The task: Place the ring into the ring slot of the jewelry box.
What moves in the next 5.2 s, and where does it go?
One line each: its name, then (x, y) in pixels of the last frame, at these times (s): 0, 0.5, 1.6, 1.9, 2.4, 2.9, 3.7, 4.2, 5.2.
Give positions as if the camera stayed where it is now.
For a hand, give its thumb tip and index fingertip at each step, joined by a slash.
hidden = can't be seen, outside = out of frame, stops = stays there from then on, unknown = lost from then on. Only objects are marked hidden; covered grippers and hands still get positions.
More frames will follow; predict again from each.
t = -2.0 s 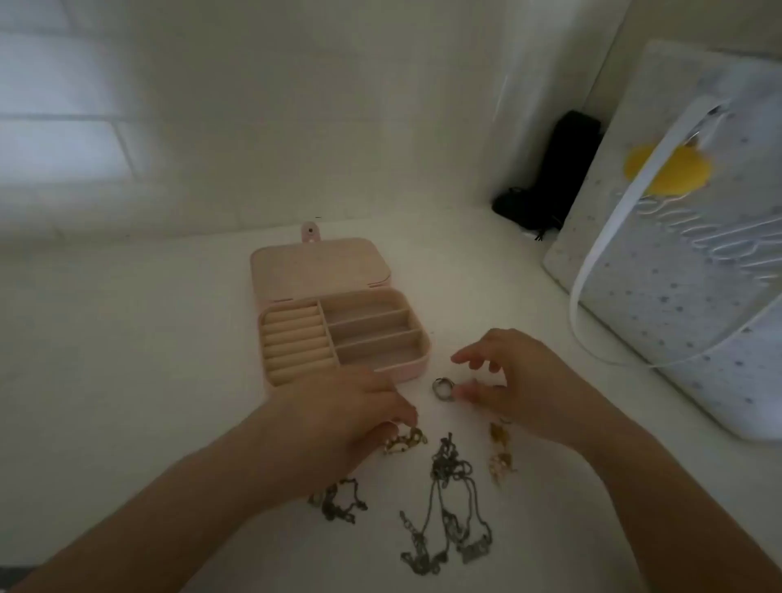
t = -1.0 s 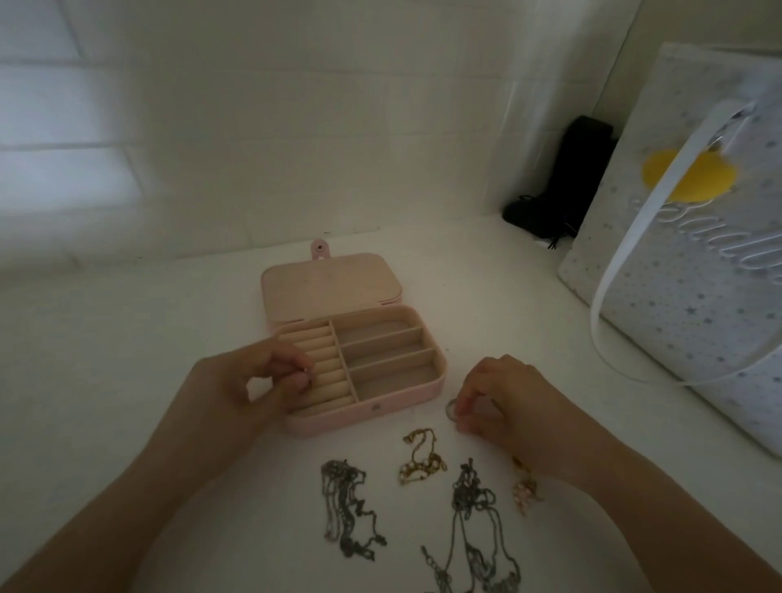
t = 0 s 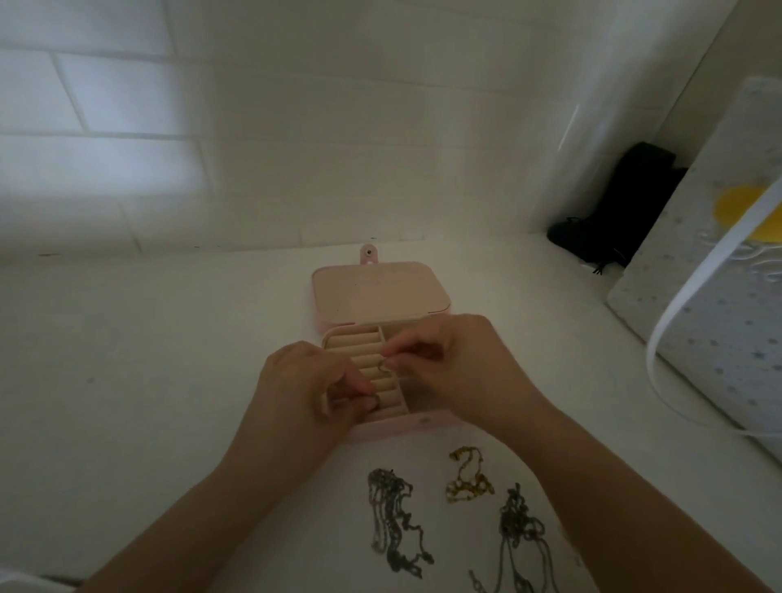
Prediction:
slim silver ring: (386, 366) hidden (372, 388) stops
dark ornate ring: hidden hidden hidden hidden (543, 423) (473, 389) (378, 342) (376, 348) (374, 362)
left hand: (378, 409)/(377, 381) (387, 415)/(377, 413) (593, 457)/(588, 433) (605, 472)/(600, 464) (365, 331)/(381, 335) (388, 353)/(400, 342) (377, 370)/(387, 347) (345, 331)/(355, 322) (372, 303)/(334, 272)
right hand: (383, 358)/(374, 346) (366, 376)/(349, 372) (570, 428)/(571, 429) (585, 418)/(584, 410) (537, 423)/(525, 414) (386, 347)/(374, 334) (372, 340)/(366, 324) (352, 352)/(337, 352) (549, 423)/(541, 413)

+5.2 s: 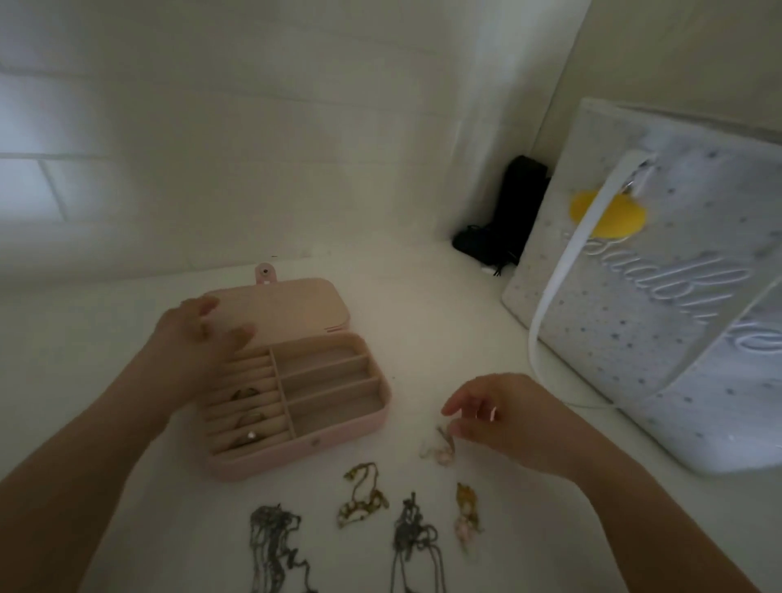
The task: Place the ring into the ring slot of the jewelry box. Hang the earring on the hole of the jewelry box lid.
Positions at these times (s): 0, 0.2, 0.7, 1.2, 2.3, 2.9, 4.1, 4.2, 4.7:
pink jewelry box: (288, 370) (288, 370) (303, 360) (310, 355) stops
pearl circle dangle earring: (440, 450) (438, 449) hidden hidden (366, 274) (359, 270) (356, 277) stops
left hand: (259, 325)/(220, 296) (234, 310)/(182, 286) (233, 311)/(223, 268) (246, 303)/(224, 249) (251, 293)/(229, 245) stops
right hand: (442, 425)/(435, 417) (423, 470)/(426, 440) (389, 437)/(388, 441) (360, 256)/(353, 263) (370, 242)/(368, 242) (370, 249)/(369, 246) (363, 251)/(357, 248) (362, 251)/(356, 248) (361, 255)/(365, 256)

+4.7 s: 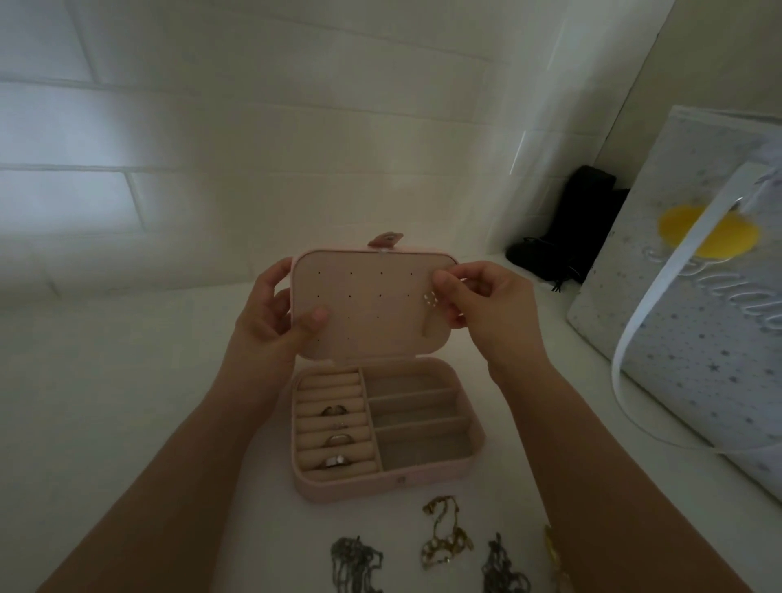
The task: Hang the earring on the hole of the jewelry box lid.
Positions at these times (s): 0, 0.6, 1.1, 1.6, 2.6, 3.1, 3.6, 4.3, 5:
pearl circle dangle earring: (564, 579) (564, 579) (533, 542) (488, 432) (430, 370) (433, 374) (429, 347) (424, 312) (413, 298)
right hand: (437, 272)/(442, 273) (541, 547)/(530, 528) (516, 561)/(529, 548) (483, 452)/(462, 437) (425, 355)/(412, 347) (432, 361)/(411, 343) (419, 356)/(414, 328) (437, 293)/(436, 288) (424, 281)/(420, 281)

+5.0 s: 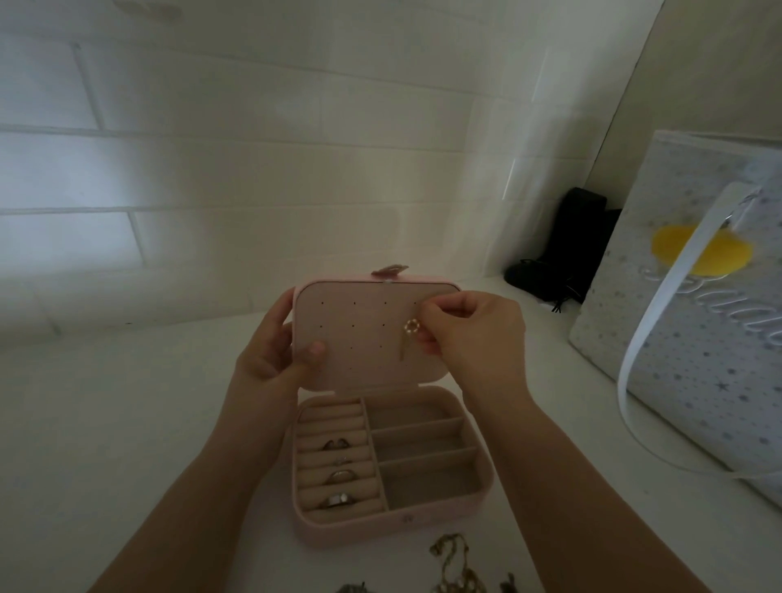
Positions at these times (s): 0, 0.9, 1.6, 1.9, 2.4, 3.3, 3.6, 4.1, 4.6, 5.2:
gold dangle earring: (563, 573) (563, 573) (563, 573) (565, 567) (556, 563) (552, 550) (551, 546) (555, 533) (543, 535) (561, 541)
right hand: (422, 309)/(418, 310) (411, 299)/(407, 297) (529, 536)/(512, 514) outside/(526, 576) (546, 592)/(525, 561) (540, 558)/(534, 558) (543, 568)/(534, 537) (529, 559)/(537, 541) (528, 556)/(541, 537) (517, 524)/(566, 543)

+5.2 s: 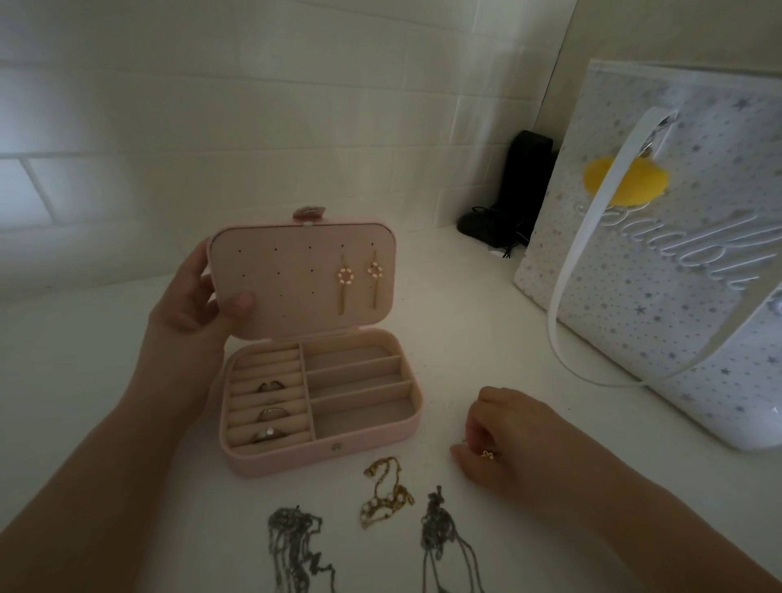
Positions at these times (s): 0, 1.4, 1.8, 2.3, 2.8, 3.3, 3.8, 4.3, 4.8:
pink jewelry box: (313, 342) (328, 345) (328, 347) (331, 350) (330, 347) stops
gold dangle earring: (486, 454) (302, 353) (321, 314) (315, 275) (310, 276) (314, 289) (314, 279) stops
left hand: (249, 299)/(227, 235) (256, 294)/(228, 233) (253, 292)/(229, 232) (251, 295)/(221, 233) (251, 293)/(221, 232) (257, 293)/(224, 234) (257, 293)/(225, 234) (254, 295)/(223, 235) (221, 271)/(229, 238)
right hand: (446, 443)/(488, 454) (303, 349)/(302, 340) (329, 287)/(312, 267) (332, 243)/(317, 237) (318, 237)/(307, 232) (307, 235)/(297, 225) (311, 242)/(311, 236) (346, 251)/(330, 221) (303, 234)/(297, 210)

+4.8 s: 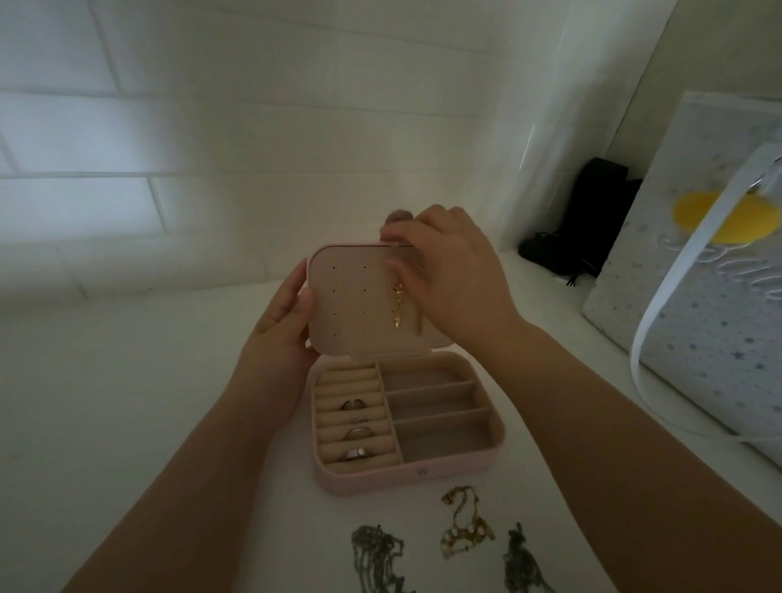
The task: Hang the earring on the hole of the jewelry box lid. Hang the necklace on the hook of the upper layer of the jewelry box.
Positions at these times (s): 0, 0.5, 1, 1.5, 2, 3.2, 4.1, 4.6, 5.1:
pink jewelry box: (398, 363) (400, 363) (392, 372) (399, 398) (392, 388) stops
gold chain necklace: (466, 523) (466, 523) (466, 523) (466, 523) (465, 528) (442, 379) hidden hidden hidden
left hand: (311, 287)/(319, 256) (336, 295)/(335, 267) (331, 329)/(334, 280) (445, 391)/(476, 378) (468, 563)/(455, 551) (468, 373)/(455, 353) (326, 294)/(320, 310) (311, 302)/(309, 303) (326, 319)/(337, 323)
right hand: (392, 256)/(387, 233) (414, 279)/(414, 287) (418, 448)/(412, 452) (495, 445)/(481, 442) (470, 553)/(442, 495) (455, 331)/(452, 370) (331, 298)/(338, 301) (337, 303)/(335, 302) (353, 321)/(346, 328)

